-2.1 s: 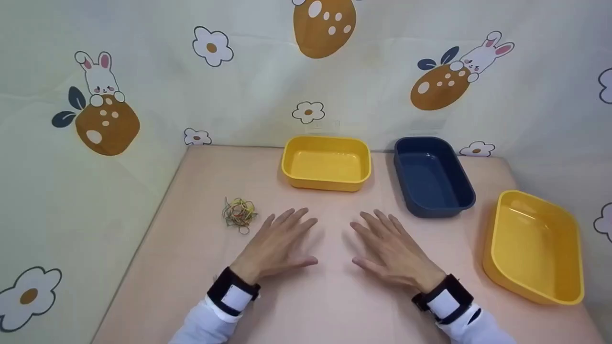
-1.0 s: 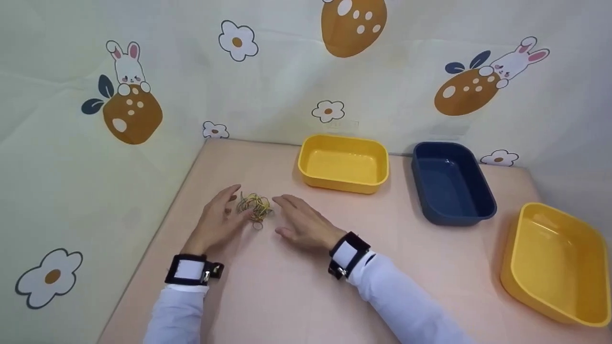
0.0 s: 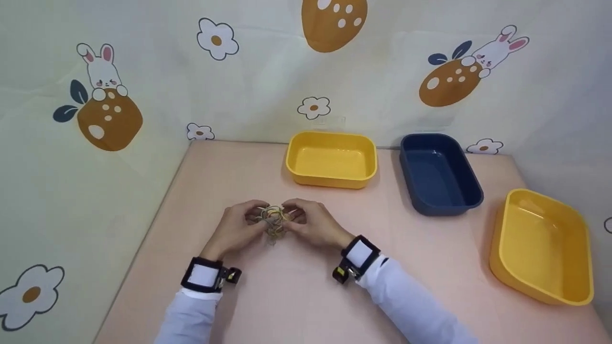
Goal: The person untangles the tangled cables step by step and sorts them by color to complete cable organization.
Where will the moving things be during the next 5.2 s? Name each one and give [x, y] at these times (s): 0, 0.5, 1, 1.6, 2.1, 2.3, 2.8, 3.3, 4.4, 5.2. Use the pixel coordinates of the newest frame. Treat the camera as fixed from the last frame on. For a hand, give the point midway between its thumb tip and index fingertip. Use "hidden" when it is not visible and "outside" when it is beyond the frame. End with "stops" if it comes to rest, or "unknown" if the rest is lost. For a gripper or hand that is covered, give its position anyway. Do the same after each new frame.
tangled bundle of colored cables: [274, 220] [335, 225] [353, 226] [346, 230] [354, 241] [347, 234] [338, 233] [329, 229] [301, 219] [290, 214]
green cable: hidden hidden hidden hidden hidden hidden [368, 220] [367, 223] [383, 222] [560, 199]
left hand: [265, 217] [329, 219] [350, 211] [351, 220] [359, 244] [356, 240] [347, 229] [343, 234] [314, 223] [303, 216]
right hand: [279, 218] [340, 226] [360, 227] [360, 230] [354, 234] [360, 233] [372, 224] [379, 223] [414, 230] [566, 229]

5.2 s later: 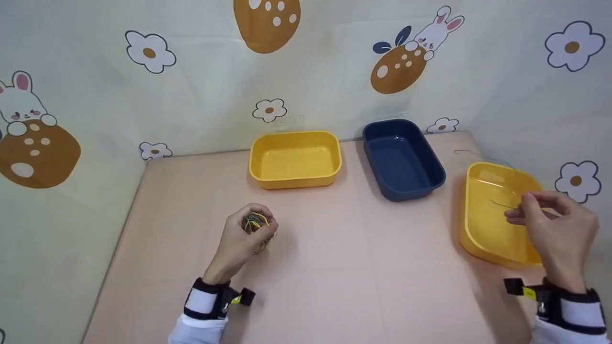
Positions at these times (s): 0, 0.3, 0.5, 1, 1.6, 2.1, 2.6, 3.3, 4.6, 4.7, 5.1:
tangled bundle of colored cables: [256, 225] [262, 227] [264, 228] [271, 226] [297, 222] [312, 229] [311, 232] [296, 233] [289, 234] stops
green cable: [512, 169] [538, 188] [523, 199] [507, 202] [501, 217] stops
yellow cable: hidden hidden hidden hidden hidden hidden [325, 220] [334, 217] [347, 208] stops
left hand: [272, 224] [277, 226] [280, 227] [286, 223] [310, 219] [317, 229] [321, 234] [309, 234] [303, 233] stops
right hand: [521, 196] [550, 215] [536, 219] [507, 207] [369, 219] [321, 231] [333, 225] [353, 212] [381, 195] [384, 194] [387, 190]

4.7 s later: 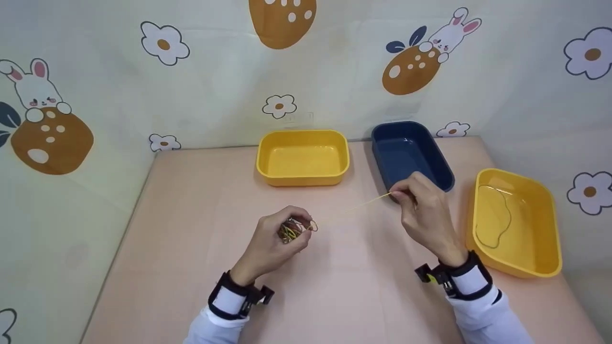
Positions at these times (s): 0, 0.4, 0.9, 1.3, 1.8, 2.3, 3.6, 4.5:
tangled bundle of colored cables: [293, 229] [289, 228] [285, 225] [258, 220] [234, 218] [234, 220] [250, 225] [302, 227]
yellow cable: [352, 207] [354, 205] [356, 202] [395, 177] [430, 135] [425, 139] [405, 158] [410, 160]
left hand: [307, 230] [304, 228] [299, 225] [274, 220] [249, 214] [249, 215] [265, 221] [314, 220]
right hand: [389, 195] [393, 191] [396, 189] [431, 181] [473, 168] [456, 164] [424, 180] [342, 220]

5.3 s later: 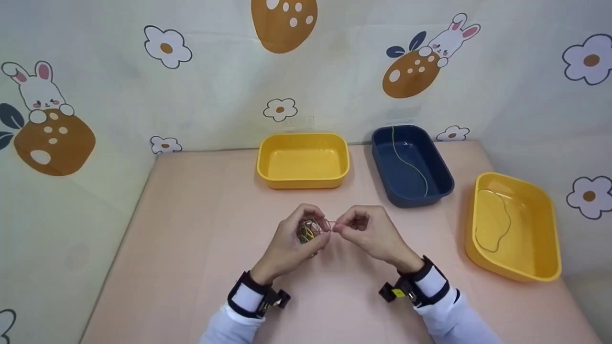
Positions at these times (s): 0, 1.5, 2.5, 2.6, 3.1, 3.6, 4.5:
tangled bundle of colored cables: [309, 230] [304, 230] [277, 223] [277, 224] [255, 223] [249, 228] [258, 230]
red cable: [329, 224] [340, 213] [327, 220] [327, 219] [347, 200] [337, 144] [302, 171]
left hand: [323, 230] [318, 226] [290, 221] [290, 222] [269, 221] [263, 224] [272, 227]
right hand: [332, 231] [341, 213] [356, 232] [358, 230] [382, 209] [371, 171] [320, 158]

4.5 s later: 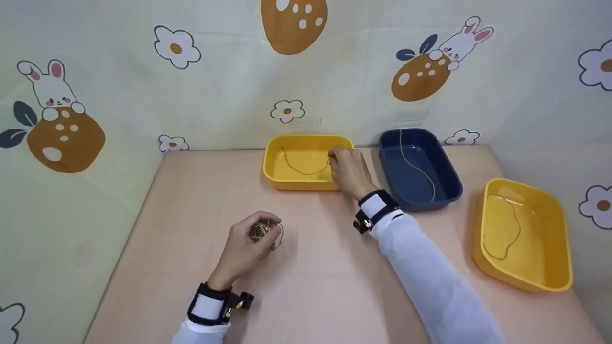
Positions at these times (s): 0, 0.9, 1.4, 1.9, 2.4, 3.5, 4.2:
tangled bundle of colored cables: [263, 231] [287, 228] [308, 229] [309, 228] [307, 229] [285, 228] [269, 226]
green cable: hidden hidden [330, 229] [331, 228] [337, 218] [342, 226] [384, 211]
left hand: [277, 229] [298, 223] [318, 225] [321, 226] [319, 228] [298, 228] [283, 225]
right hand: [326, 160] [341, 200] [329, 237] [326, 240] [340, 229] [364, 225] [395, 216]

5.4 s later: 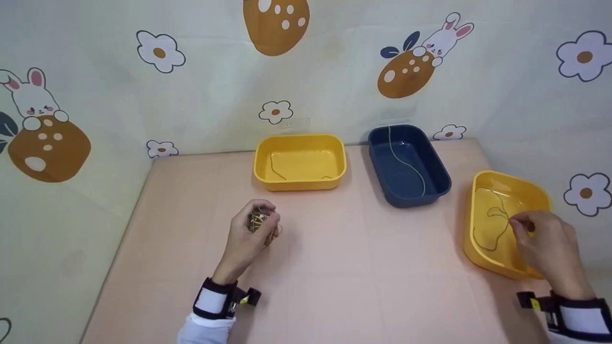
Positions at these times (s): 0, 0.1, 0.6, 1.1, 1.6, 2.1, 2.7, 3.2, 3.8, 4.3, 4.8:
tangled bundle of colored cables: [260, 221] [260, 220] [282, 224] [304, 233] [309, 233] [303, 234] [294, 231] [284, 232] [283, 231] [273, 228] [255, 219]
green cable: [499, 215] [496, 223] [498, 254] stops
yellow cable: hidden hidden hidden hidden [318, 235] [326, 221] [329, 214] [332, 222] [348, 211] [363, 205] [400, 160]
left hand: [275, 216] [275, 215] [289, 211] [304, 212] [310, 215] [308, 225] [304, 227] [296, 231] [296, 235] [286, 231] [266, 217]
right hand: [510, 225] [506, 228] [434, 213] [331, 232] [322, 234] [333, 222] [345, 216] [357, 214] [373, 202] [392, 196] [436, 177]

